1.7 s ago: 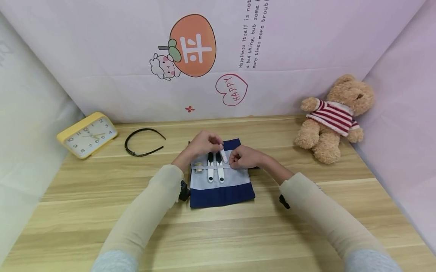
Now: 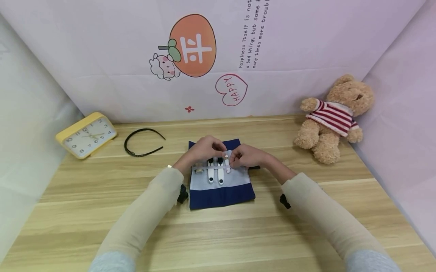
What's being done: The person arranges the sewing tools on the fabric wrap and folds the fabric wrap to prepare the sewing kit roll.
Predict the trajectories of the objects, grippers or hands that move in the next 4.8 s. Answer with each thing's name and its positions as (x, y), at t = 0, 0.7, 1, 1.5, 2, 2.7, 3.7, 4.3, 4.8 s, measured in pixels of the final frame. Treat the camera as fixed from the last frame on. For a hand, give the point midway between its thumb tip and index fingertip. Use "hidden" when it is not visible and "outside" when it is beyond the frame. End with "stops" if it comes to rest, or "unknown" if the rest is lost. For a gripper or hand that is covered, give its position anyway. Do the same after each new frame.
small white needle threader: hidden (174, 170) (174, 170) (174, 170) (174, 170) (175, 168) (176, 169) (176, 167) (182, 160)
left hand: (230, 153) (198, 153) (189, 155) (181, 163) (180, 164) (181, 163) (181, 168) (181, 167) (188, 159)

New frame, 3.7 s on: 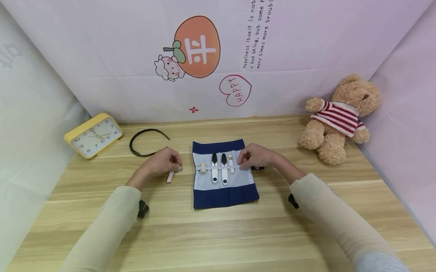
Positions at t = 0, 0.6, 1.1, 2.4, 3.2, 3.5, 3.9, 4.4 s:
small white needle threader: (180, 168) (180, 167) (186, 160) (220, 154) (232, 158) (233, 159) (236, 162) (238, 163)
left hand: (185, 168) (186, 167) (192, 159) (224, 151) (236, 154) (237, 156) (240, 158) (240, 159)

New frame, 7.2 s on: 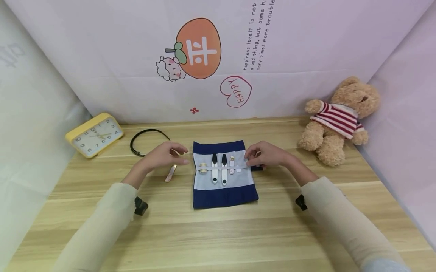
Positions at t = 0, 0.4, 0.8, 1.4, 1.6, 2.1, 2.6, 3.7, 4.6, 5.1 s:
pink clip with gold tip: (171, 173) (171, 173) (171, 173) (170, 173) (170, 172) (178, 167) (191, 163) (220, 153) (232, 151) (240, 150)
left hand: (192, 157) (182, 161) (177, 166) (179, 169) (179, 167) (186, 161) (199, 157) (225, 147) (237, 145) (245, 143)

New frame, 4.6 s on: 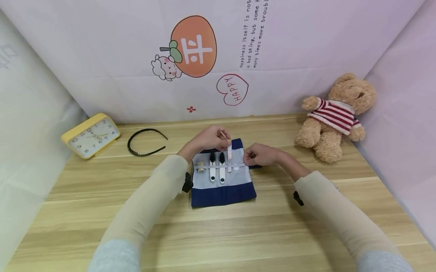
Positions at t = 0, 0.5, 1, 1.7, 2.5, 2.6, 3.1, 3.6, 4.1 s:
pink clip with gold tip: (230, 150) (237, 148) (240, 149) (241, 156) (242, 164) stops
left hand: (235, 143) (242, 141) (243, 143) (245, 150) (245, 158) (246, 159) (244, 155) (215, 142) (195, 141)
right hand: (250, 164) (251, 164) (251, 164) (250, 163) (252, 162) (252, 162) (250, 163) (257, 167) (262, 180)

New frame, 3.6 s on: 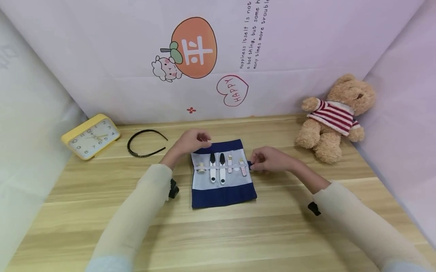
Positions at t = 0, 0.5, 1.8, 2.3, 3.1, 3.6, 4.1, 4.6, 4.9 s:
navy and light blue fabric wrap: (222, 175) (222, 175) (221, 172) (220, 169) (219, 166) stops
pink clip with gold tip: (230, 164) (230, 164) (230, 163) (226, 158) (218, 154) (214, 153) stops
small white needle threader: (236, 168) (236, 168) (236, 167) (233, 159) (226, 154) (221, 151) stops
pink clip with gold tip: (243, 168) (243, 168) (243, 165) (238, 156) (229, 148) (222, 145) (218, 145) stops
left hand: (215, 143) (195, 141) (192, 149) (185, 158) (183, 170) (183, 176) (188, 182) (193, 179) (200, 185)
right hand: (257, 168) (262, 181) (262, 194) (264, 173) (262, 158) (257, 146) (255, 140) (254, 153) (250, 172)

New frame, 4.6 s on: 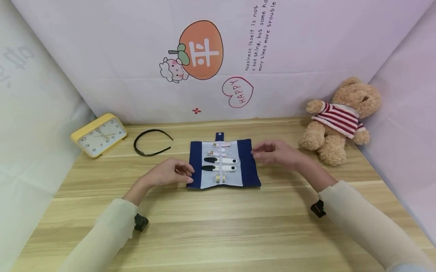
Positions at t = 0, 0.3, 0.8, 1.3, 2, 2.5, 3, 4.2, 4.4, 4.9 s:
navy and light blue fabric wrap: (222, 164) (222, 164) (221, 164) (221, 160) (221, 158) (222, 157) (221, 157) (221, 156) stops
left hand: (198, 178) (205, 184) (204, 184) (202, 176) (202, 163) (221, 166) (224, 166) (223, 163) (224, 162) (223, 156)
right hand: (258, 154) (255, 172) (252, 184) (252, 178) (249, 163) (248, 163) (243, 161) (224, 159) stops

